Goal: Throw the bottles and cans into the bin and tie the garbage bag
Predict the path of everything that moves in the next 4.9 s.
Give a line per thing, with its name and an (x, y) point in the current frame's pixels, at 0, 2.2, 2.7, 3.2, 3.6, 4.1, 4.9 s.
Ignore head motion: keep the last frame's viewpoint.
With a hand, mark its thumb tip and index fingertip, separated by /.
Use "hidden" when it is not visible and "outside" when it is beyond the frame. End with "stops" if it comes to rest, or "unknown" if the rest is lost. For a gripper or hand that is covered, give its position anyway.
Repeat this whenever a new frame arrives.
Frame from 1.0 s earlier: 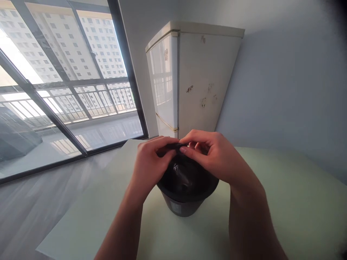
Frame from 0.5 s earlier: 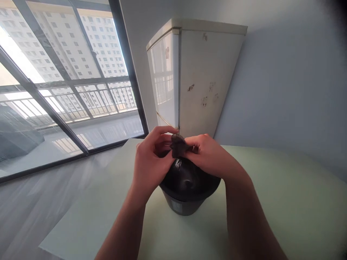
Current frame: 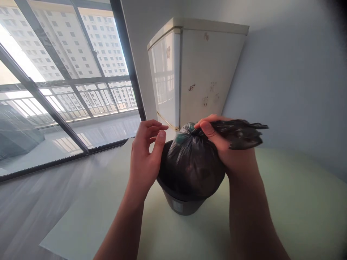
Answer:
dark purple plastic waste bin: (185, 196) (204, 173) (205, 173) (206, 172) (208, 172) (208, 177) (208, 177)
filled, knotted black garbage bag: (195, 163) hidden (337, 213) (333, 206) outside outside outside
empty black bin liner: hidden outside outside outside outside outside (228, 144)
left hand: (166, 131)/(165, 128) (190, 152)/(183, 145) (189, 153)/(182, 145) (190, 154)/(182, 145) (190, 154)/(182, 146) (184, 141)/(179, 135) (194, 147)/(192, 160)

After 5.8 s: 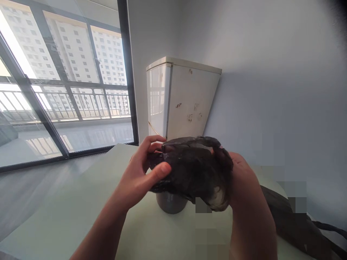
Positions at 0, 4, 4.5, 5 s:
empty black bin liner: (191, 170) hidden (168, 152) (176, 164)
left hand: (171, 158)/(169, 147) outside (161, 160)/(177, 151) (145, 164)/(149, 158)

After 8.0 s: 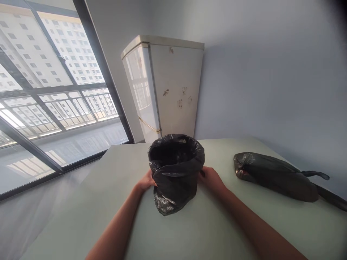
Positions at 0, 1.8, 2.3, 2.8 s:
empty black bin liner: (176, 170) hidden hidden (169, 174)
left hand: (161, 185)/(166, 173) (144, 164)/(140, 172) (146, 168)/(141, 174) (145, 170)/(141, 175)

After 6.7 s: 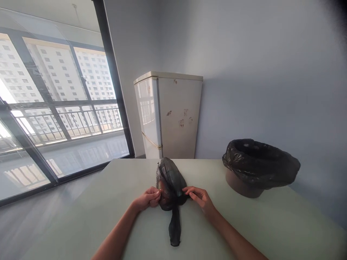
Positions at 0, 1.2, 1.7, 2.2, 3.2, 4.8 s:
left hand: (159, 192)/(152, 200) (156, 195)/(152, 203) (156, 198)/(157, 205) (157, 198)/(153, 204) (157, 196)/(152, 203) (155, 214)/(164, 217)
right hand: (190, 193)/(187, 197) (194, 206)/(197, 205) unknown

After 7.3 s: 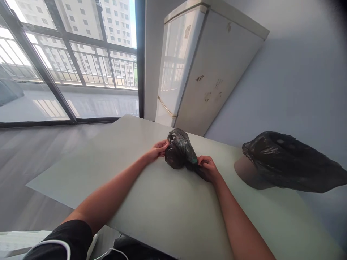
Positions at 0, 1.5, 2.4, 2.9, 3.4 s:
left hand: (168, 145)/(167, 148) (157, 133)/(158, 138) (167, 141)/(169, 144) (160, 135)/(161, 139) (162, 137)/(162, 140)
right hand: (199, 164)/(199, 166) (208, 151)/(206, 155) (192, 160)/(192, 160) (202, 155)/(201, 152) (200, 155)/(199, 156)

